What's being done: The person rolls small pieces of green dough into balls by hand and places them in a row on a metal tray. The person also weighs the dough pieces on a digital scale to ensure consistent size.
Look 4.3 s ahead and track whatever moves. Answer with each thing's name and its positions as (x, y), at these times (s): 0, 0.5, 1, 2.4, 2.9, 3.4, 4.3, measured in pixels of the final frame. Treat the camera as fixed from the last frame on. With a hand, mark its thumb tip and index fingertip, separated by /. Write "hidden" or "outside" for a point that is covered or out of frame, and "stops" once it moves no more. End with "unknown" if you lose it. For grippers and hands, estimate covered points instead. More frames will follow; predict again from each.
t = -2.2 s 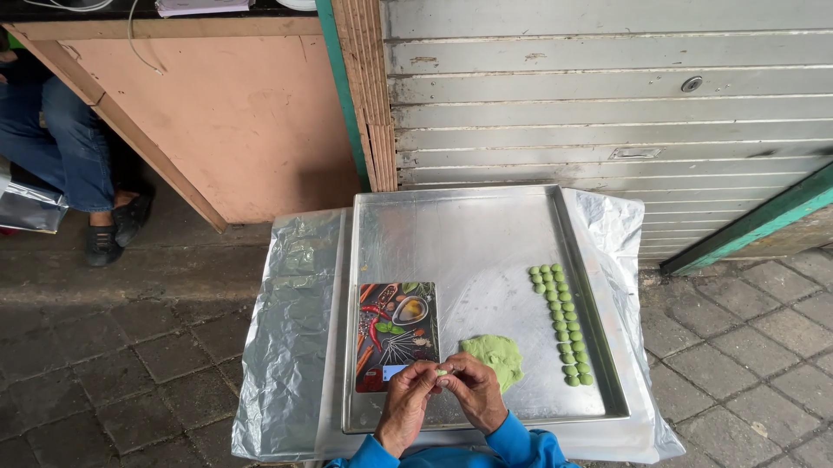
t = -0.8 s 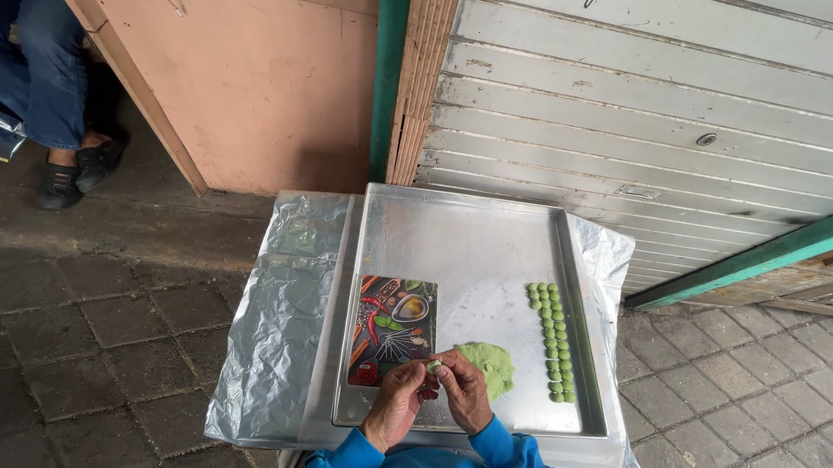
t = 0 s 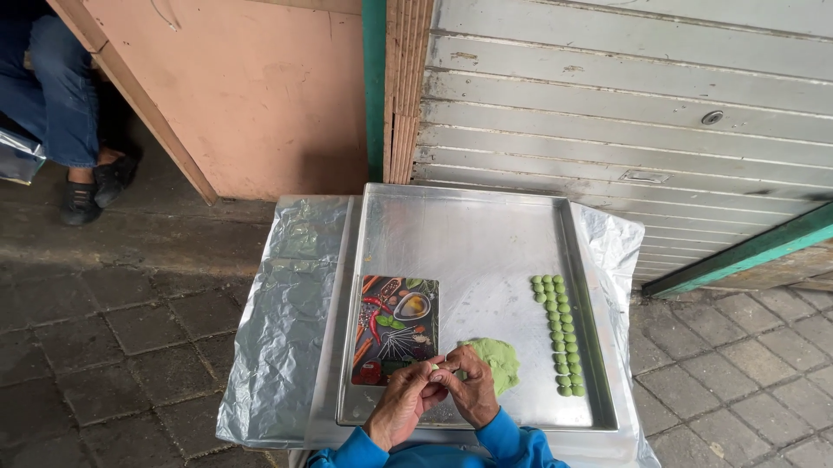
left hand: (427, 366)/(444, 357) (452, 365)/(464, 331) (406, 357)/(441, 307) (393, 355)/(423, 308) (422, 358)/(445, 318) (413, 357)/(437, 315) (394, 365)/(415, 316)
right hand: (437, 374)/(437, 375) (463, 365)/(473, 319) (446, 385)/(456, 317) (441, 385)/(460, 329) (459, 383)/(473, 327) (450, 389)/(462, 328) (424, 383)/(438, 338)

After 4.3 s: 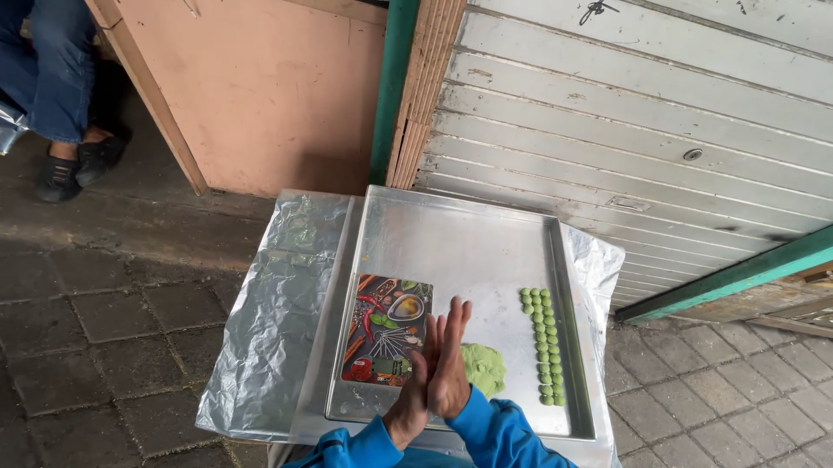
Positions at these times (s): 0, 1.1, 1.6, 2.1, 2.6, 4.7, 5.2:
left hand: (404, 350)/(422, 308) (429, 352)/(442, 311) (426, 350)/(443, 313) (413, 350)/(435, 312) (398, 344)/(419, 302) (403, 339)/(425, 298) (391, 341)/(415, 297)
right hand: (432, 369)/(450, 325) (462, 373)/(479, 319) (464, 368)/(481, 319) (444, 368)/(460, 317) (434, 370)/(447, 319) (447, 363)/(463, 313) (435, 366)/(447, 315)

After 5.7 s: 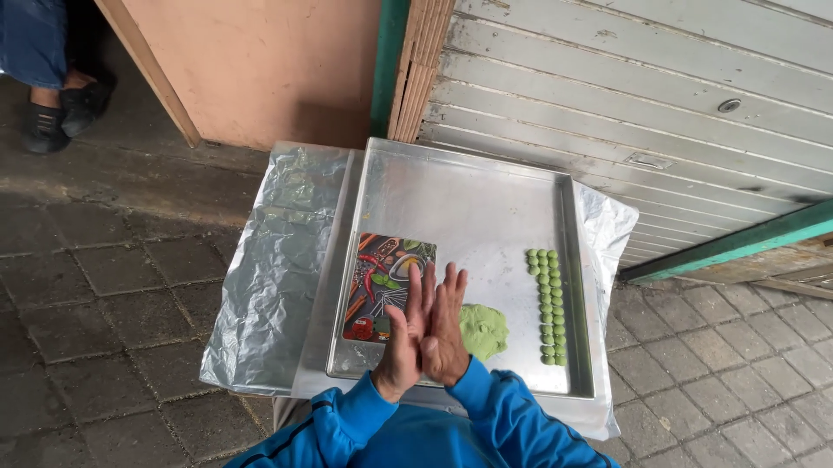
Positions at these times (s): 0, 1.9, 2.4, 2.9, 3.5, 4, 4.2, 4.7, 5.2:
small green dough ball: hidden hidden hidden (422, 326) (477, 315) (521, 289) (535, 281) stops
left hand: (390, 309)/(418, 267) (383, 295)/(421, 262) (380, 296)/(429, 281) (379, 294)/(430, 279) (380, 296)/(423, 285) (380, 301)/(420, 289) (378, 301)/(416, 290) (375, 302)/(410, 293) (375, 302)/(409, 294)
right hand: (427, 339)/(439, 283) (425, 337)/(434, 273) (433, 331)/(432, 267) (417, 347)/(421, 324) (472, 319)/(476, 310) (527, 285)/(531, 280) (529, 288)/(535, 279) (532, 279)/(537, 276) (541, 285)/(537, 275)

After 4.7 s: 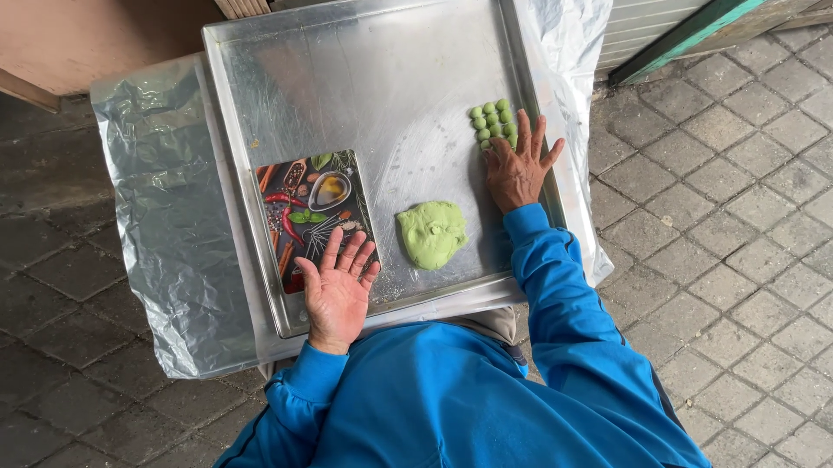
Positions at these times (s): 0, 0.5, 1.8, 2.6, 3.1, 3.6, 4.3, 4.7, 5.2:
small green dough piece: hidden hidden hidden hidden (463, 267) (468, 267) (381, 261) (387, 269) (331, 231)
left hand: (292, 261)/(338, 228) (293, 261)/(337, 229) (439, 269)/(435, 237) (444, 260)/(448, 241) (427, 259)/(433, 236) (422, 283)/(430, 265) (378, 265)/(384, 251) (389, 272)/(390, 265) (325, 228)/(327, 221)
right hand: (487, 149)/(492, 142) (498, 153)/(491, 142) (466, 232)/(466, 216) (463, 259)/(467, 252) (468, 245)/(467, 240) (465, 266)/(467, 255) (393, 268)/(393, 261) (398, 271)/(396, 267) (438, 229)/(434, 228)

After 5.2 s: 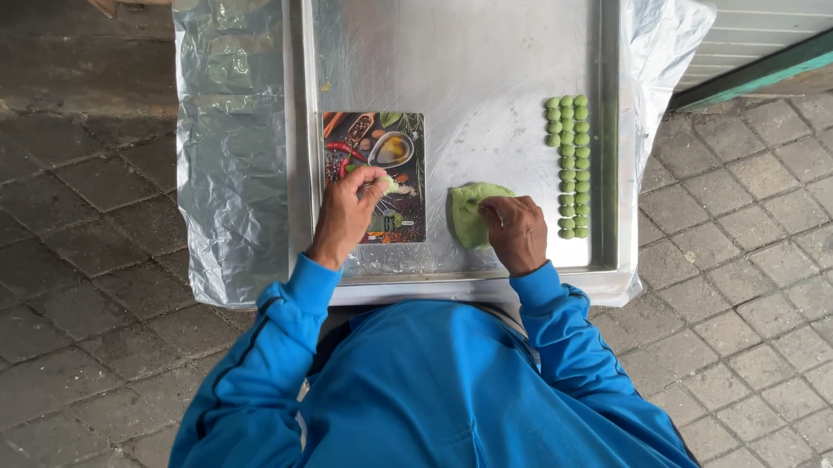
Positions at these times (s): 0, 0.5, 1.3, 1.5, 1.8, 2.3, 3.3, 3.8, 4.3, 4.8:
small green dough piece: (389, 185) (381, 164) (381, 164) (381, 164) (381, 164) (405, 190) (427, 234) (435, 241) (437, 232) (429, 217)
left hand: (386, 180)/(386, 174) (334, 152)/(339, 131) (303, 148)/(315, 134) (304, 148)/(317, 135) (350, 159)/(350, 139) (406, 184)/(401, 186) (423, 233)/(429, 228) (428, 232)/(437, 238) (431, 235)/(434, 219) (427, 220)/(428, 216)
right hand: (488, 208)/(484, 206) (508, 208)/(488, 203) (514, 190)/(500, 191) (513, 188)/(500, 188) (511, 187)/(500, 185) (476, 212)/(474, 199) (436, 229)/(422, 229) (439, 243)/(436, 222) (442, 229)/(435, 229) (441, 218)/(435, 215)

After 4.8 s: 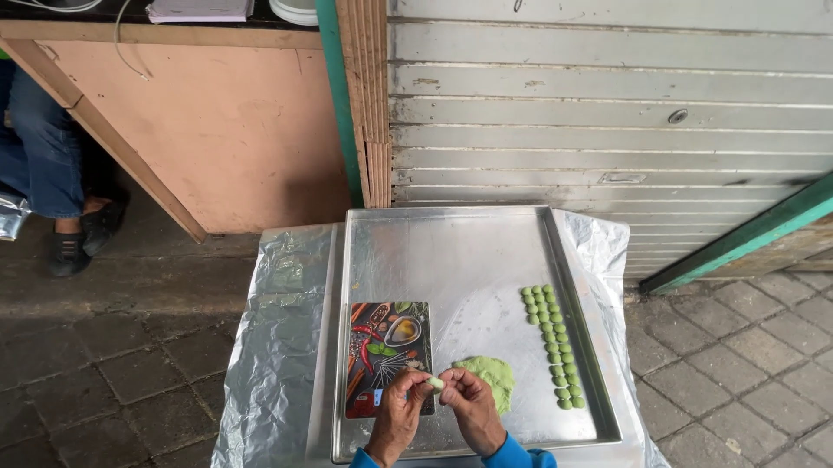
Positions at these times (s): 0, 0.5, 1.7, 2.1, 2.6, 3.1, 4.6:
small green dough piece: (435, 382) (420, 396) (438, 397) (437, 393) (435, 396) (425, 409) (437, 406)
left hand: (433, 385)/(434, 383) (412, 389)/(418, 401) (431, 388)/(439, 407) (428, 392)/(435, 384) (430, 400)/(427, 381) (416, 400)/(425, 408) (423, 401)/(436, 407)
right hand: (445, 384)/(440, 383) (420, 401)/(410, 392) (439, 405)/(438, 397) (440, 396)/(436, 393) (435, 403)/(427, 389) (427, 417)/(419, 407) (444, 410)/(436, 404)

